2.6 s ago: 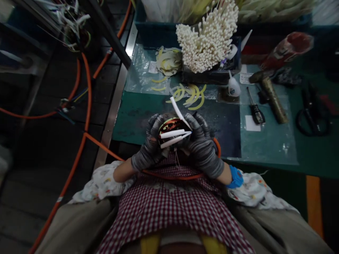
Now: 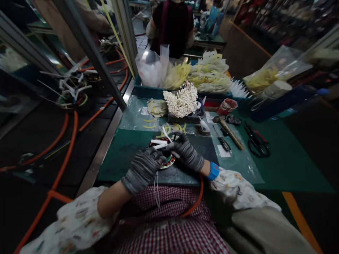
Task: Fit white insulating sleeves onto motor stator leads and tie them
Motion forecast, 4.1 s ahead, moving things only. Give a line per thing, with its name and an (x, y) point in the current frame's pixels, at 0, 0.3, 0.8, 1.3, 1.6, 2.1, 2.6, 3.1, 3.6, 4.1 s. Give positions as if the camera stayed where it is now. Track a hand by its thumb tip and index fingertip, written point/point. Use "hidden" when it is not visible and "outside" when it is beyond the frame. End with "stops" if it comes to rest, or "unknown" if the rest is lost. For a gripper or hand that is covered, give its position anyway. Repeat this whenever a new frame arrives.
white cable tie: hidden hidden hidden hidden (167, 154) (170, 163) (171, 157) (172, 153) (172, 152) hidden
right hand: (170, 147)/(167, 142) (199, 112)/(202, 111) (216, 115)/(217, 117) unknown

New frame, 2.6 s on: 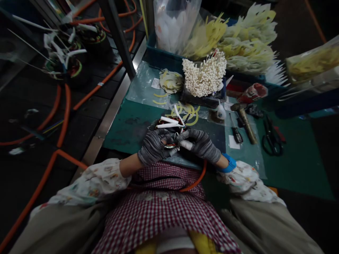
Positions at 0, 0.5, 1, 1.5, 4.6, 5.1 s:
left hand: (177, 146)/(175, 140) (176, 146)/(175, 140) (173, 149)/(171, 144) (156, 139)/(163, 139) (169, 145)/(166, 139) (167, 149)/(166, 143)
right hand: (179, 142)/(178, 140) (178, 155)/(175, 154) (183, 115)/(179, 111) (170, 124)/(163, 105) (171, 150)/(169, 146) (208, 115)/(203, 113)

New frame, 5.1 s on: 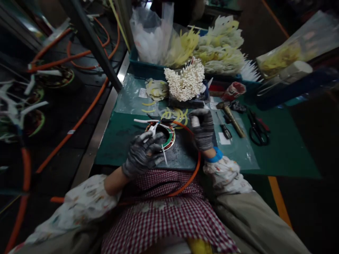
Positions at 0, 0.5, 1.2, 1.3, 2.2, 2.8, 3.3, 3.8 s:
motor stator with white sleeves and orange cable: (161, 136) (162, 137) (166, 154) (166, 154) (184, 147) (188, 142) (182, 142) (178, 146)
small white glue bottle: (209, 113) (212, 114) (179, 167) (179, 167) (199, 154) (203, 150) (214, 113) (213, 116)
left hand: (162, 156)/(160, 150) (163, 129)/(162, 124) (166, 159)/(165, 143) (166, 160)/(165, 144) (196, 137)/(189, 131) (201, 133)/(193, 130) (187, 154)/(194, 129) (180, 152)/(186, 128)
right hand: (195, 118)/(191, 117) (207, 116)/(209, 115) (172, 169)/(173, 168) (171, 168)/(172, 165) (192, 155)/(193, 158) (197, 150)/(198, 147) (214, 114)/(213, 107) (185, 160)/(191, 163)

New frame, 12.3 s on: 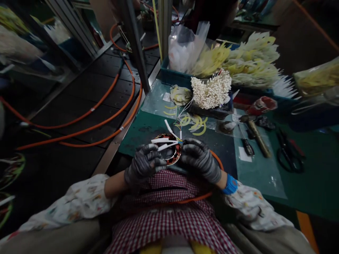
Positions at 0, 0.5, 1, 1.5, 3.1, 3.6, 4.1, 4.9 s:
curved green circuit board with white wires: hidden (184, 123) (192, 142) (202, 167) (209, 139) (208, 139) (208, 138) (194, 150)
right hand: (182, 157)/(181, 150) (188, 143)/(185, 134) (190, 171)/(195, 151) (203, 177)/(197, 161) (212, 144)/(207, 136) (211, 142)/(205, 134) (212, 137)/(206, 134) (195, 151)/(194, 146)

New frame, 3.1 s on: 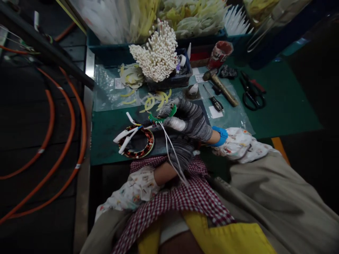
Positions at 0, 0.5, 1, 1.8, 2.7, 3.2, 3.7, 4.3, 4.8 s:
motor stator with white sleeves and orange cable: (138, 142) (138, 142) (138, 142) (138, 142) (133, 138) (130, 131) (132, 132) (135, 129) (142, 130)
curved green circuit board with white wires: (162, 116) (163, 117) (160, 116) (151, 135) (135, 143) (125, 145) (132, 144) (140, 142) hidden
right hand: (162, 122)/(163, 114) (163, 119)/(162, 112) (161, 114)/(158, 113) (152, 136)/(151, 131) (136, 148)/(128, 144) (133, 145)/(128, 144) (135, 146)/(134, 144) (142, 133)/(136, 121) (149, 140)/(145, 130)

